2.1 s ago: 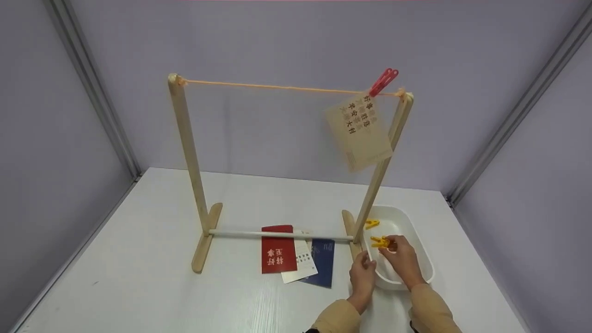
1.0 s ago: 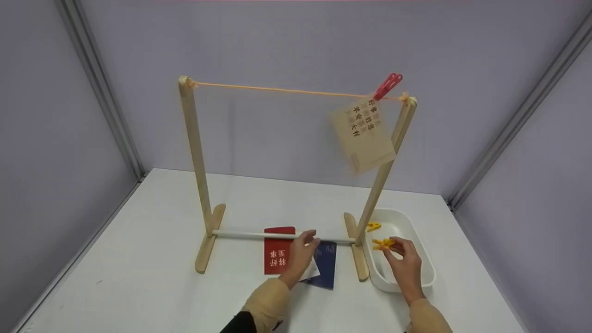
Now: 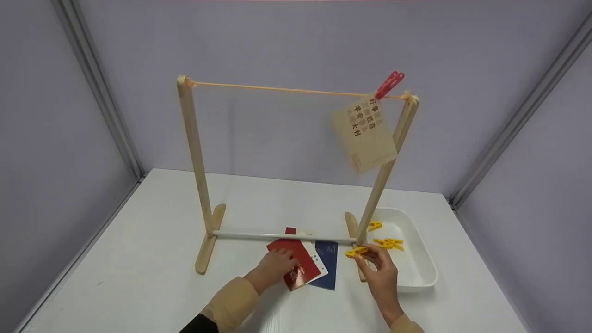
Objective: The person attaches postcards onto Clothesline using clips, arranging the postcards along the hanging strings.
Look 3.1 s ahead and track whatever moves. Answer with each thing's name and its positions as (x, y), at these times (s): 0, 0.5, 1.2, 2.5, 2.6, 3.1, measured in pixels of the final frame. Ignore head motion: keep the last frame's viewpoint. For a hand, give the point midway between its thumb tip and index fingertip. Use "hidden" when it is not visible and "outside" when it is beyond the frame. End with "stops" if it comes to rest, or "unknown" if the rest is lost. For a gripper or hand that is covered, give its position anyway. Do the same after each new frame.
dark red postcard with large characters: (288, 257) (294, 264) (292, 265) (294, 255) (296, 251) (317, 225)
yellow clothespin: (357, 252) (358, 256) (359, 259) (362, 242) (362, 237) (371, 205)
right hand: (359, 250) (359, 254) (358, 257) (362, 243) (364, 238) (371, 210)

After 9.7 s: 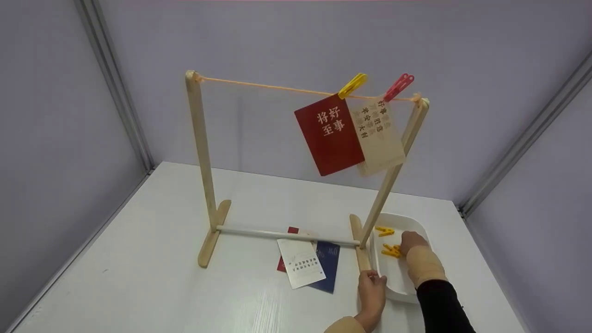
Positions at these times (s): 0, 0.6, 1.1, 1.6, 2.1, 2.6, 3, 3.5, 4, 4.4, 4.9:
white postcard with black text: (302, 263) (302, 263) (302, 263) (302, 263) (302, 263) (303, 265) (301, 264) (303, 270) (308, 271) (311, 246) (309, 203)
yellow clothespin: (397, 249) (399, 239) (405, 234) (403, 244) (401, 257) (401, 258) (401, 259) (401, 259) (400, 260) (402, 255) (417, 202)
left hand: (380, 276) (381, 277) (380, 276) (380, 276) (371, 267) (307, 260) (308, 268) (313, 274) (315, 263) (309, 236) (294, 194)
right hand: (403, 246) (400, 239) (403, 233) (403, 240) (401, 255) (402, 256) (401, 256) (401, 256) (401, 255) (404, 251) (421, 200)

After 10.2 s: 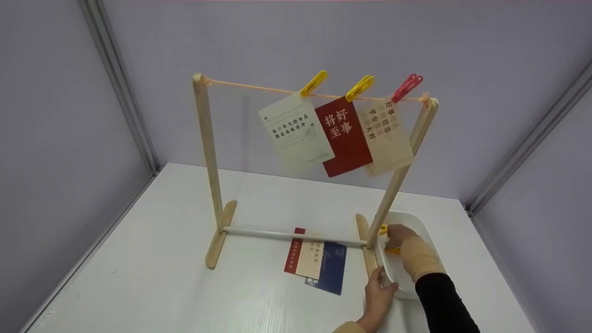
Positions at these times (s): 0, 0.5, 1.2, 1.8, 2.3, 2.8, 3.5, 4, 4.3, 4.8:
cream postcard with red stripe: (305, 254) (305, 254) (305, 254) (305, 254) (307, 255) (312, 261) (318, 268) (313, 267) (310, 257) (299, 233)
yellow clothespin: (392, 250) (396, 240) (401, 225) (417, 261) (417, 261) (416, 262) (415, 263) (414, 264) (414, 263) (416, 250)
left hand: (391, 276) (390, 276) (391, 276) (388, 273) (305, 270) unknown
right hand: (386, 245) (384, 246) (400, 219) (420, 255) (421, 256) (419, 255) (417, 256) (417, 257) (418, 255) (421, 243)

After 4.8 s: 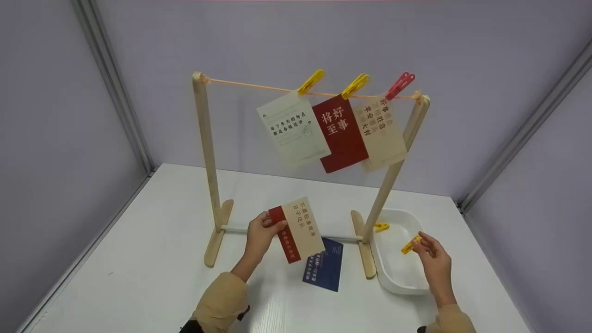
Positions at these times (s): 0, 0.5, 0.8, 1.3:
cream postcard with red stripe: (297, 230) (284, 196) (276, 160) (260, 131)
yellow clothespin: (412, 244) (408, 192) (377, 138) (302, 60)
left hand: (282, 218) (268, 183) (258, 148) (241, 118)
right hand: (416, 238) (412, 189) (384, 137) (314, 53)

